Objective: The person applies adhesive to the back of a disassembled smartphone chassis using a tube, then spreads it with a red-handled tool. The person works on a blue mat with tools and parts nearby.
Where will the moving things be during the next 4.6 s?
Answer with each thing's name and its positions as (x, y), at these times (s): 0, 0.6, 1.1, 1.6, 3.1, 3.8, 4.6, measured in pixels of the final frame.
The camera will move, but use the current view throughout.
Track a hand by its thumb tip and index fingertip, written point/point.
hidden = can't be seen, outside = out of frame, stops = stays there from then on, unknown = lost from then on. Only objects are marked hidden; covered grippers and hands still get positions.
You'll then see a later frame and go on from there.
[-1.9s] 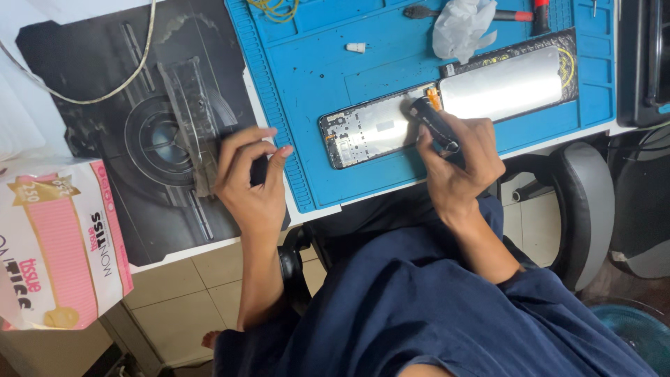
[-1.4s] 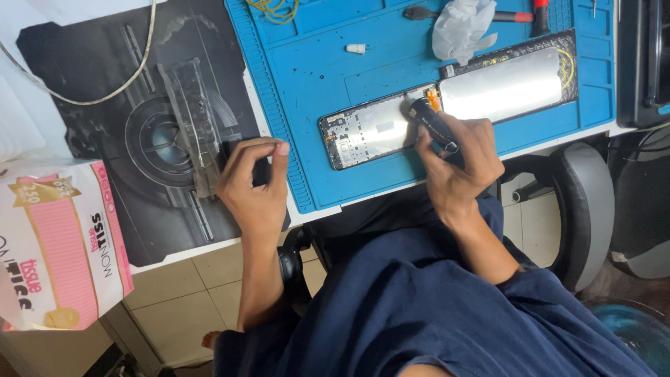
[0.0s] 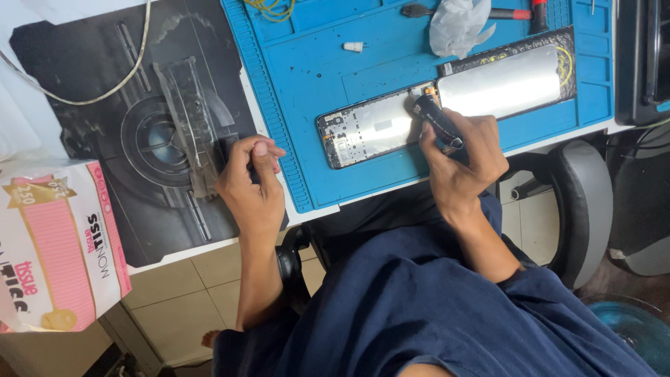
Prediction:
black adhesive tube: (440, 124) (447, 121) (443, 121) (464, 115) (457, 115) (461, 114) (466, 113)
right hand: (430, 123)/(448, 108) (433, 121)/(454, 106) (432, 121)/(452, 107) (447, 115)/(467, 104) (444, 107)/(459, 101) (447, 105)/(462, 100) (451, 104)/(465, 98)

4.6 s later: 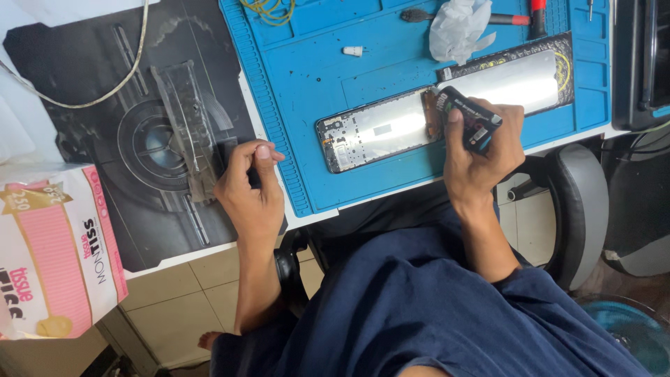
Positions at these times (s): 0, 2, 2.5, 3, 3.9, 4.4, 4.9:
black adhesive tube: (468, 116) (653, 132) hidden hidden (510, 61) (518, 64) (521, 68)
small white tube cap: (353, 51) (353, 51) (353, 51) (353, 51) (413, 64) (425, 73) (429, 77)
left hand: (266, 145)/(269, 149) (469, 80)/(470, 63) (158, 179)/(192, 175) (348, 101)/(343, 87) (449, 88)/(451, 71) (455, 93)/(460, 86) (457, 97)/(462, 87)
right hand: (453, 107)/(467, 102) (669, 151)/(653, 118) unknown

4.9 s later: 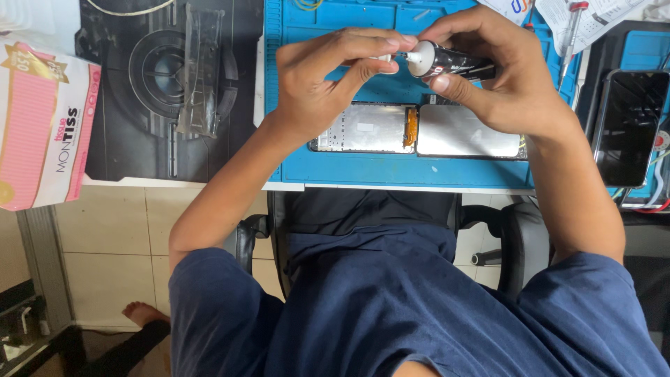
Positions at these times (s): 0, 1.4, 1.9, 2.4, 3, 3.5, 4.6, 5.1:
black adhesive tube: (450, 62) (446, 55) (414, 40) (386, 52) (379, 49) hidden hidden hidden
small white tube cap: (381, 58) (386, 54) (363, 55) (346, 55) hidden hidden hidden hidden
red and black screwdriver: (518, 78) (518, 78) (518, 78) (518, 78) (518, 78) (512, 62) (347, 177) (340, 177)
left hand: (391, 59)/(393, 44) (381, 77)/(372, 36) unknown
right hand: (429, 84)/(433, 40) (431, 75)/(430, 40) (410, 61)/(415, 35) (374, 63)/(373, 53) (395, 78)/(393, 46) (519, 59)/(537, 57) (352, 185)/(341, 160) (346, 186)/(336, 161)

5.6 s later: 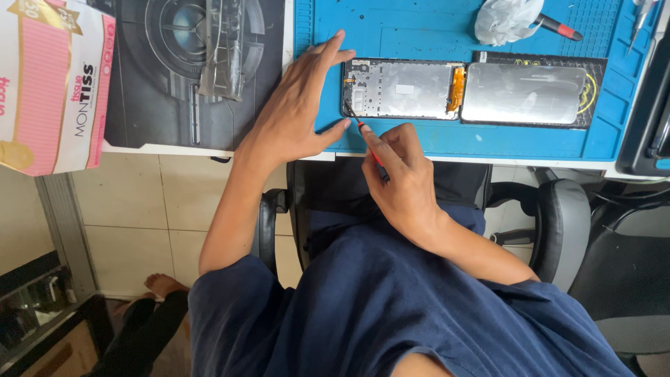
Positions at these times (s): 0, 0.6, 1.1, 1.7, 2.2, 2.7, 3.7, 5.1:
red and black screwdriver: (375, 153) (395, 151) (392, 155) (389, 148) (384, 148) (397, 144) (388, 150) (388, 150)
left hand: (347, 125)/(337, 33) (353, 114)/(354, 68) (343, 101)/(339, 102) (299, 58)/(279, 42) (316, 63)/(314, 48) (337, 80)/(340, 61) (329, 71)/(338, 44) (329, 70)/(337, 49)
right hand: (369, 154)/(363, 127) (384, 148)/(390, 126) (383, 151)/(386, 134) (378, 151)/(377, 130) (374, 159)/(369, 132) (381, 145)/(380, 120) (375, 150)/(373, 127) (373, 152)/(375, 130)

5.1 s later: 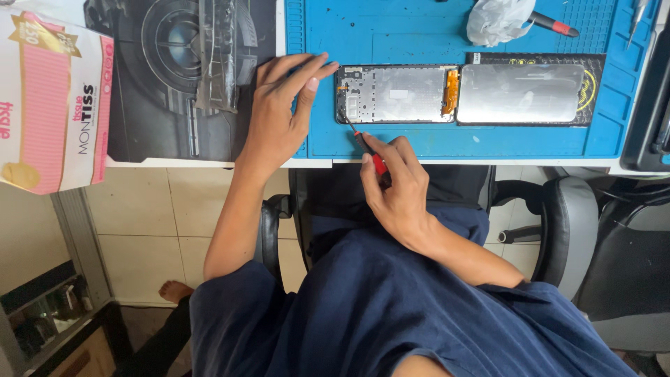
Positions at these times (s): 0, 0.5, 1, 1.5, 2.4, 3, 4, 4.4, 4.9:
red and black screwdriver: (374, 157) (373, 158) (375, 156) (380, 160) (376, 159) (375, 158) (384, 156) (395, 158) (432, 103)
right hand: (367, 156)/(367, 134) (366, 156)/(364, 134) (368, 151)/(368, 130) (372, 157)/(374, 136) (369, 156)/(369, 136) (367, 155)/(367, 133) (374, 152)/(376, 132) (393, 160)/(387, 140) (457, 111)/(435, 100)

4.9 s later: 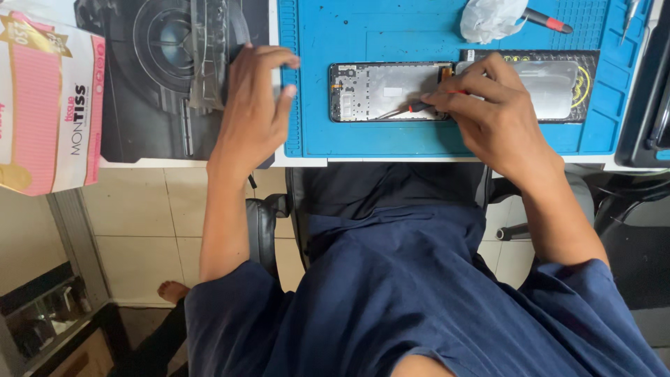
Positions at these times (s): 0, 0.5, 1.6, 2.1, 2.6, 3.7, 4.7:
red and black screwdriver: (429, 104) (434, 102) (408, 103) (391, 107) (385, 106) (391, 134) (424, 110)
left hand: (298, 91)/(291, 66) (327, 127)/(312, 38) unknown
right hand: (455, 111)/(432, 101) (457, 108)/(436, 98) (431, 115)/(404, 100) (408, 116)/(382, 103) (402, 120)/(374, 102) (392, 145)/(377, 127) (432, 121)/(421, 109)

